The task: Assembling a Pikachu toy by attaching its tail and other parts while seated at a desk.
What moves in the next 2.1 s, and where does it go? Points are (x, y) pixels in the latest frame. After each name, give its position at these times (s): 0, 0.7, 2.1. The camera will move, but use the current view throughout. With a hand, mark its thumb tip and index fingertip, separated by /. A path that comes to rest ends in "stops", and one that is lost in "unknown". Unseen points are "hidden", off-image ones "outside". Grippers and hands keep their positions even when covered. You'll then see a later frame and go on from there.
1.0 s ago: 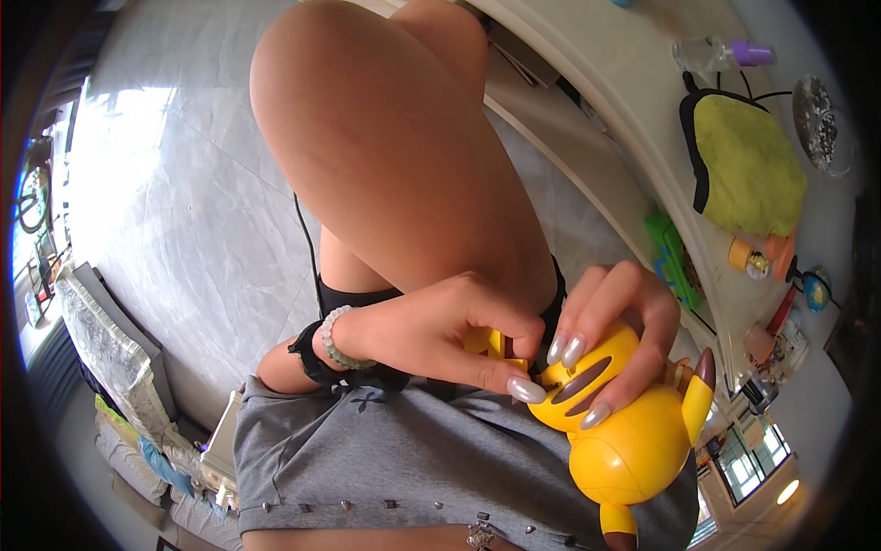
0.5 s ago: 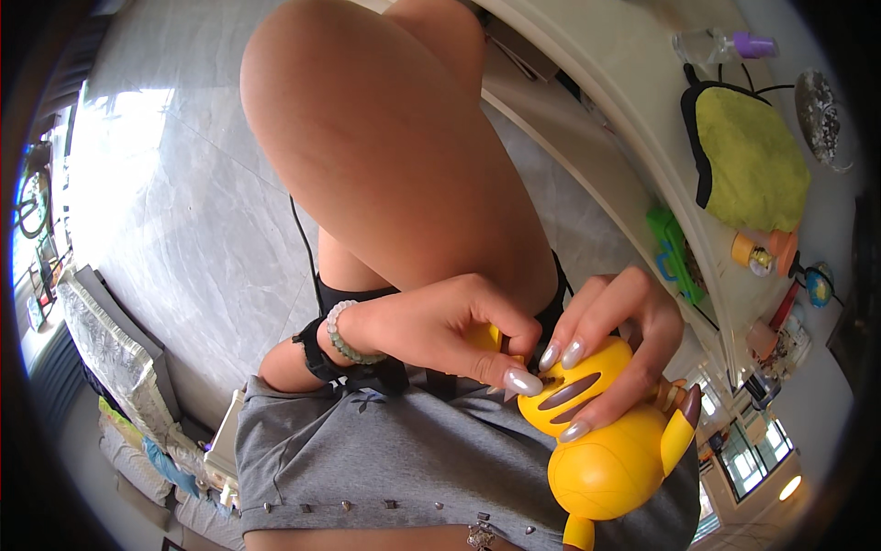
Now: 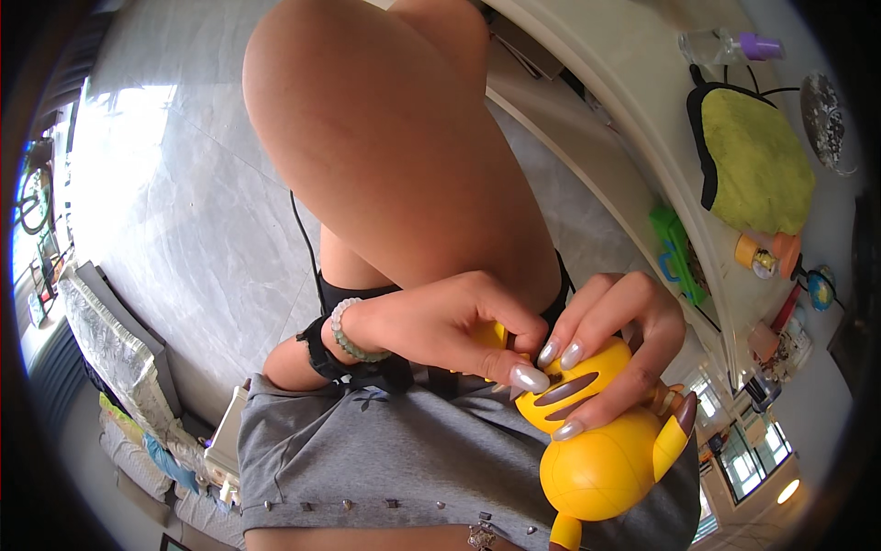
yellow Pikachu toy: (595, 438) (614, 425) (636, 374)
yellow and brown Pikachu tail: (496, 339) (482, 365) (525, 322)
left hand: (528, 386)/(495, 369) (533, 392)/(490, 398) (516, 365)/(541, 283)
right hand: (569, 420)/(585, 424) (590, 413)/(586, 421) (680, 401)/(627, 350)

